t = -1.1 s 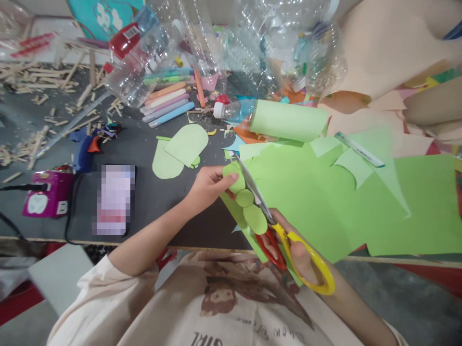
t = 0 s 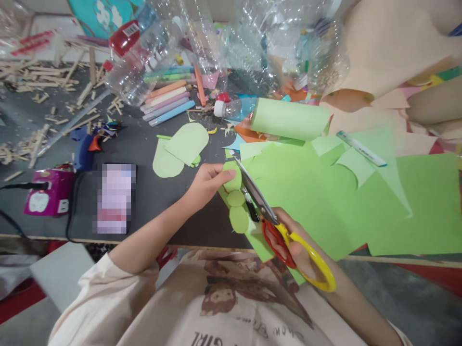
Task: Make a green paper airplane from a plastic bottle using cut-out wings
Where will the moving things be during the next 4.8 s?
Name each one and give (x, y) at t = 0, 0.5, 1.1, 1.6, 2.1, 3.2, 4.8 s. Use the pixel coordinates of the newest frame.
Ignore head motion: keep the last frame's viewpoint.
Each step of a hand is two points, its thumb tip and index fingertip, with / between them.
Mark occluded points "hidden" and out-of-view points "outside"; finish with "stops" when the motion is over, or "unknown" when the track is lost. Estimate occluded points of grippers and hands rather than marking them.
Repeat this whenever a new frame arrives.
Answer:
red and yellow scissors: (277, 224) (281, 224) (282, 224) (323, 200) (346, 165) (355, 168) (355, 168)
green paper propeller cutout: (235, 198) (225, 198) (222, 194) (212, 165) (236, 151) (246, 158) (239, 164)
left hand: (241, 173)/(235, 185) (241, 170)/(234, 188) (241, 169)/(234, 187) (209, 146)/(210, 151) (228, 156)/(215, 163) (252, 215)/(240, 225) unknown
right hand: (292, 249)/(259, 222) (295, 252)/(263, 223) (297, 250)/(264, 223) (316, 209)/(317, 196) (330, 169)/(326, 159) (241, 171)/(245, 152) (240, 180)/(230, 154)

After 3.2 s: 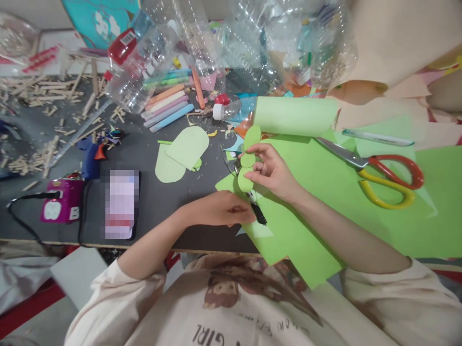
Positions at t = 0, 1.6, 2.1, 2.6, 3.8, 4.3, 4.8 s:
green paper propeller cutout: (248, 160) (241, 166) (271, 138) (253, 152) (248, 157) stops
blue hot glue gun: (91, 156) (91, 156) (104, 151) (130, 141) (199, 157) (203, 159) (204, 158)
right hand: (243, 174)/(246, 153) (243, 182)/(231, 157) (267, 154)/(267, 129) (247, 168)/(246, 136) (245, 175)/(238, 140) stops

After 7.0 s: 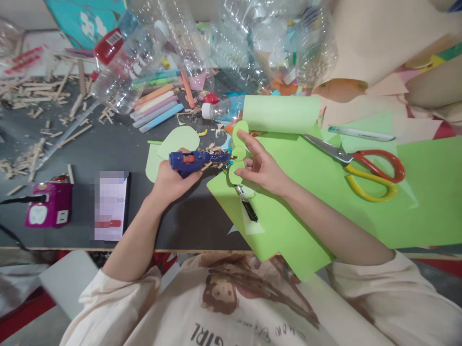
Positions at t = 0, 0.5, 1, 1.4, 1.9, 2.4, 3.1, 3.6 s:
blue hot glue gun: (193, 161) (190, 159) (194, 163) (194, 164) (189, 160) (189, 159) (97, 149) hidden
left hand: (198, 170)/(196, 166) (195, 168)/(193, 165) (198, 172)/(197, 168) (197, 174)/(194, 171) (193, 170)/(189, 168) (194, 170)/(191, 167) (143, 164)/(126, 175) unknown
right hand: (233, 172)/(232, 130) (230, 175)/(228, 134) (228, 176)/(224, 137) (229, 175)/(226, 134) (232, 174)/(229, 133) (229, 178)/(224, 139) (233, 174)/(232, 135) (233, 175)/(229, 133)

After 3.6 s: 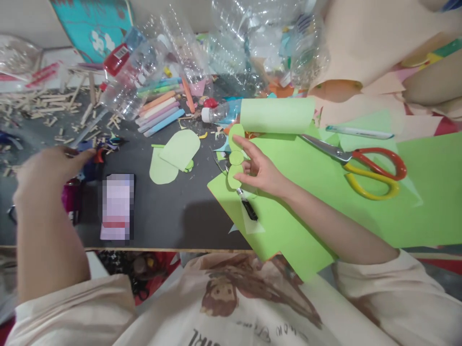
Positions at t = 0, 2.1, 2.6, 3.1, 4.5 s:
green paper propeller cutout: (236, 157) (212, 155) (215, 156) (216, 156) (216, 142)
plastic bottle wrapped in green paper: (261, 115) (271, 154) (269, 155) (267, 155) (267, 143)
right hand: (232, 175)/(227, 135) (285, 168)/(277, 140) (285, 170)/(280, 144) (282, 171)/(278, 148) (281, 161)/(283, 138)

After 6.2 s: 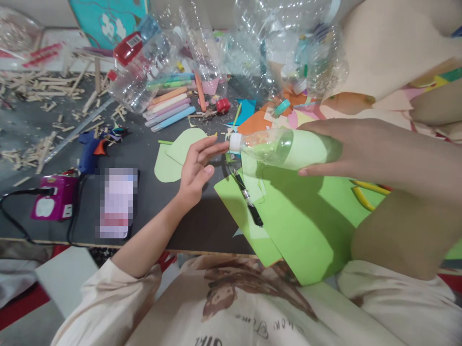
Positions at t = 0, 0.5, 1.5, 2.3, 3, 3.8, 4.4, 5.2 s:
green paper propeller cutout: (230, 143) (205, 136) (213, 153) (202, 132) (199, 131) (196, 137) (199, 149) (205, 144)
plastic bottle wrapped in green paper: (287, 148) (255, 153) (273, 178) (242, 153) (235, 151) (234, 150) (235, 148) (236, 147)
left hand: (210, 168)/(215, 141) (197, 160)/(210, 127) (208, 173)/(212, 147) (208, 152)/(208, 126) (203, 146)/(203, 126) (204, 145)/(201, 131) (193, 142)/(200, 134) (201, 145)/(198, 126)
right hand: (294, 167)/(296, 148) (266, 174)/(268, 147) (266, 175)/(249, 160) (250, 175)/(250, 148) (242, 173)/(242, 145) (242, 173)/(242, 145) (242, 169)/(246, 146) (244, 168)/(249, 146)

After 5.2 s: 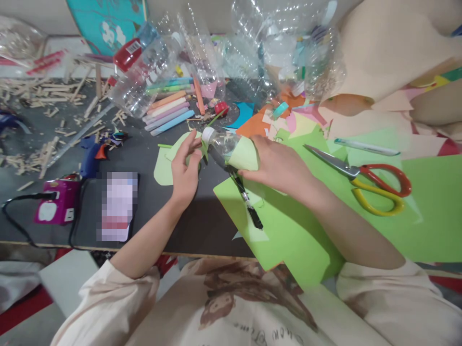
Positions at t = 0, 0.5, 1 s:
left hand: (200, 149)/(197, 130) (206, 154)/(204, 132) (215, 162)/(204, 130)

